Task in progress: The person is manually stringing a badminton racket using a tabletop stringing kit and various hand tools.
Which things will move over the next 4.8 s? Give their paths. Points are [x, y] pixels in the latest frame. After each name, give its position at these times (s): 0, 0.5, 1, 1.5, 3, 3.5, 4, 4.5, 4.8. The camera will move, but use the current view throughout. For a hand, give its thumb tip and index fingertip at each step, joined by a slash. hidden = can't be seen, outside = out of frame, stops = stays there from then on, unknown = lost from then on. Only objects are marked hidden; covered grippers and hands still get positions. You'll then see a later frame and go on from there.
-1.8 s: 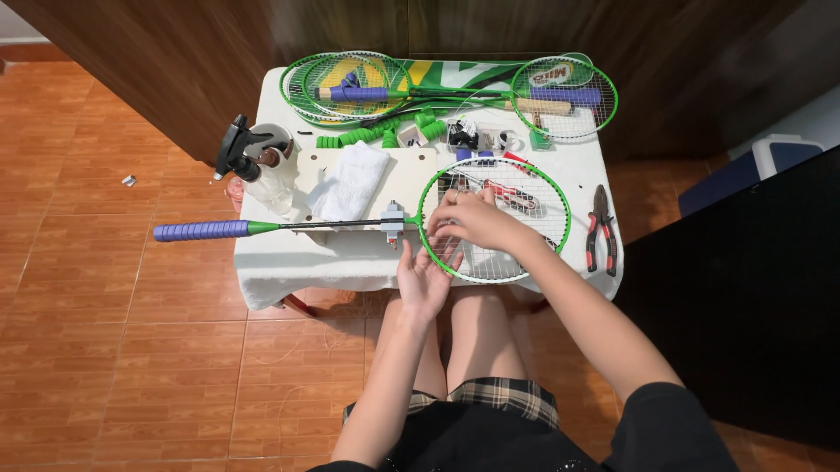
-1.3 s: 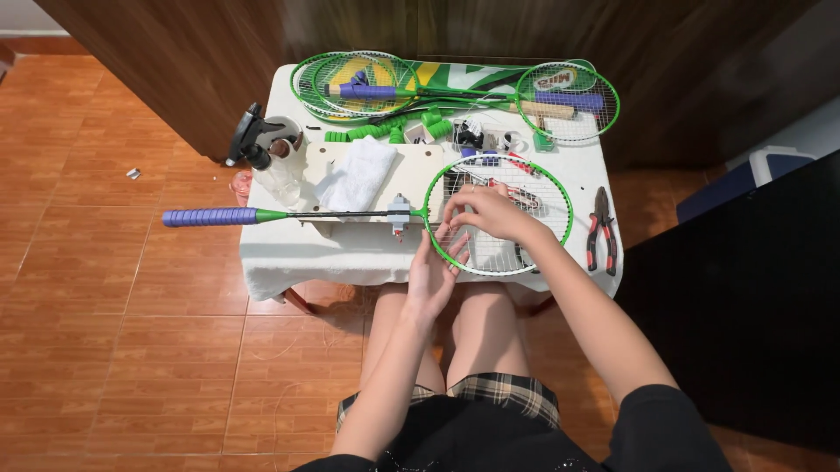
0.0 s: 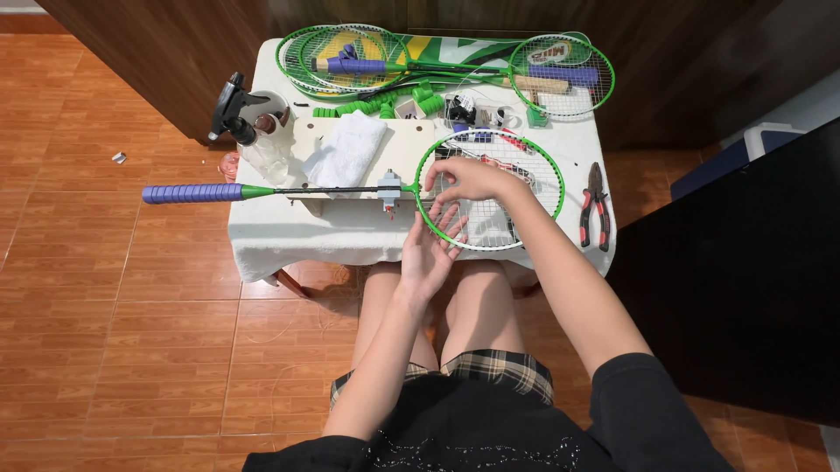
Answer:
white racket string: [432, 203] [429, 207] [432, 212] [435, 217] [444, 209] [448, 216] [447, 218] [440, 228] [443, 235]
left hand: [417, 213]/[442, 200] [413, 218]/[437, 201] [409, 218]/[434, 213] [420, 218]/[438, 210] [414, 233]/[426, 232] [423, 226]/[440, 214] [418, 231]/[439, 221] [419, 229]/[436, 226] [421, 232]/[436, 230]
right hand: [440, 202]/[427, 189] [437, 204]/[433, 194] [440, 212]/[436, 213] [453, 206]/[450, 212] [456, 201]/[452, 195] [463, 212]/[457, 205] [467, 211]/[455, 210] [451, 224]/[443, 223] [451, 226]/[453, 226]

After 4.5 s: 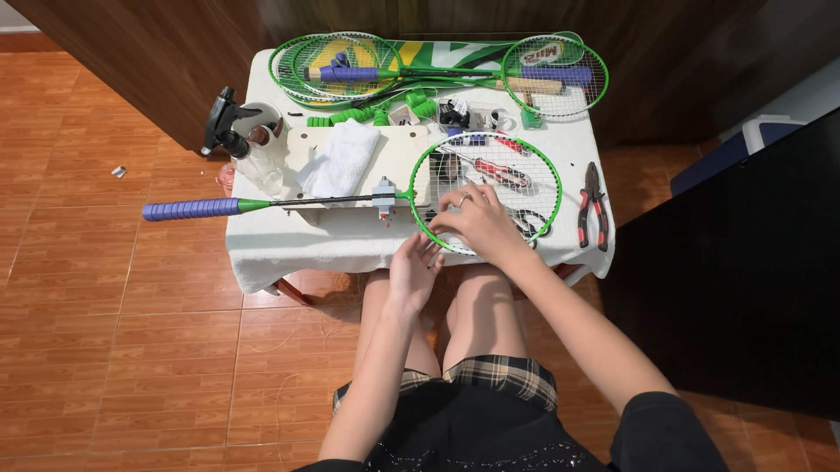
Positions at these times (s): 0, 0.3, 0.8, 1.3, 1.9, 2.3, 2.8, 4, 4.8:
white racket string: [434, 232] [437, 239] [449, 246] [447, 228] [448, 223] [449, 230] [447, 230] [444, 235] [448, 249]
left hand: [414, 234]/[431, 231] [415, 237]/[431, 235] [452, 242]/[464, 250] [437, 243]/[447, 248] [421, 231]/[449, 233] [424, 231]/[448, 234] [421, 221]/[448, 231] [413, 220]/[433, 223] [447, 250]/[456, 253]
right hand: [444, 229]/[436, 228] [445, 231]/[446, 231] [462, 253]/[458, 251] [455, 226]/[455, 223] [472, 215]/[455, 213] [453, 220]/[452, 220] [463, 222]/[452, 222] [464, 232]/[449, 231] [470, 253]/[457, 250]

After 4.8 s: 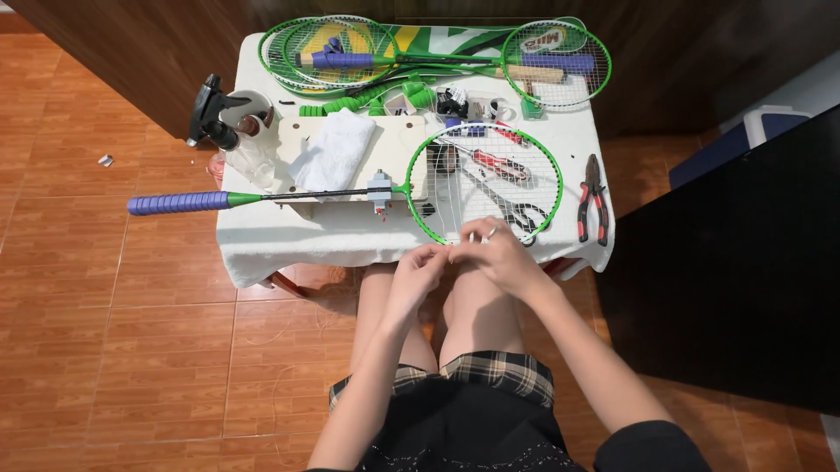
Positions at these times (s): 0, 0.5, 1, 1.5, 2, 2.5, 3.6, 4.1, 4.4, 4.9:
white racket string: [446, 250] [451, 244] [444, 239] [445, 239] [445, 240] [448, 242] [447, 256] [450, 277] [446, 293] [433, 304]
right hand: [469, 255]/[456, 253] [459, 241]/[455, 239] [458, 233]/[457, 229] [459, 235]/[455, 228] [456, 237]/[453, 231] [463, 236]/[459, 235] [456, 258]/[458, 258] [461, 312]/[461, 318] [450, 338]/[449, 336] [453, 271]/[444, 268]

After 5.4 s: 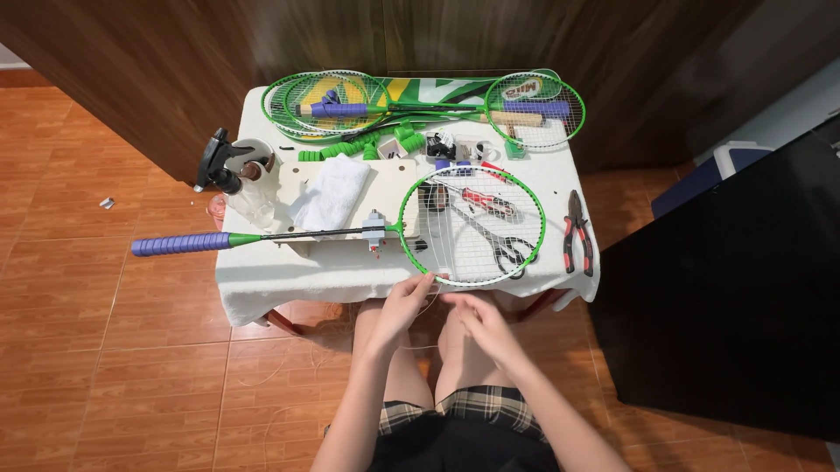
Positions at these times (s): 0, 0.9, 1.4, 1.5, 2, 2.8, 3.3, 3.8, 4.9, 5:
white racket string: [428, 304] [439, 297] [455, 285] [451, 287] [471, 327] [472, 335] [469, 335] [462, 334] [439, 290] [439, 288]
left hand: [430, 276]/[442, 284] [439, 295]/[449, 307] [455, 296]/[457, 301] [455, 293]/[458, 301] [414, 273]/[420, 300] [407, 258]/[413, 281] [406, 257]/[413, 281] [408, 258]/[415, 281] [449, 304]/[445, 319] [444, 301]/[443, 317]
right hand: [455, 311]/[443, 300] [538, 243]/[541, 247] [456, 169]/[453, 169] [448, 171]/[449, 176] [449, 168]/[449, 175] [468, 224]/[447, 236] [467, 217]/[446, 224] [464, 198]/[439, 201] [456, 173]/[454, 180] [456, 170]/[453, 177]

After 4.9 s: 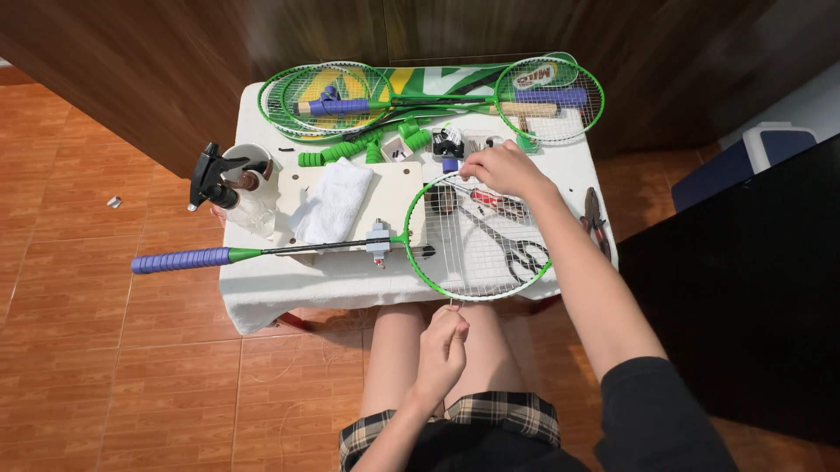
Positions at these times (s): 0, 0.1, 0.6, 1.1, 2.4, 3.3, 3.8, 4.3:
white racket string: [451, 305] [451, 304] [428, 327] [433, 343] [442, 312] [444, 308] [446, 300] [444, 300]
left hand: [462, 321]/[458, 336] [457, 319]/[456, 334] [402, 338]/[424, 351] [422, 354]/[438, 366] [437, 309]/[441, 306] [440, 299]/[440, 296] [427, 287]/[426, 284] [433, 289]/[436, 287]
right hand: [466, 172]/[464, 179] [466, 170]/[463, 176] [473, 378]/[463, 391] [557, 316]/[535, 323] [453, 317]/[439, 316] [441, 318]/[441, 326] [443, 307]/[438, 313] [445, 304]/[440, 314]

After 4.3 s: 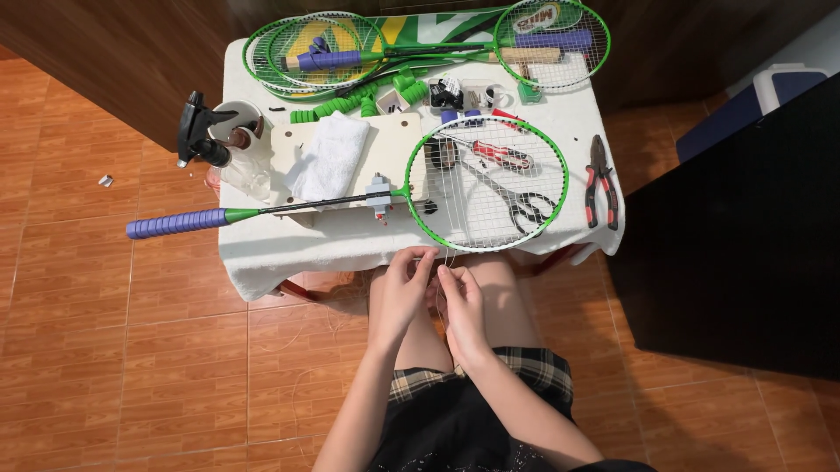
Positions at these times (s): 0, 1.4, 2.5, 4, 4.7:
left hand: [432, 254]/[435, 253] [432, 254]/[437, 252] [436, 235]/[440, 243] stops
right hand: [444, 270]/[440, 280] [443, 268]/[439, 279] [448, 263]/[438, 255] stops

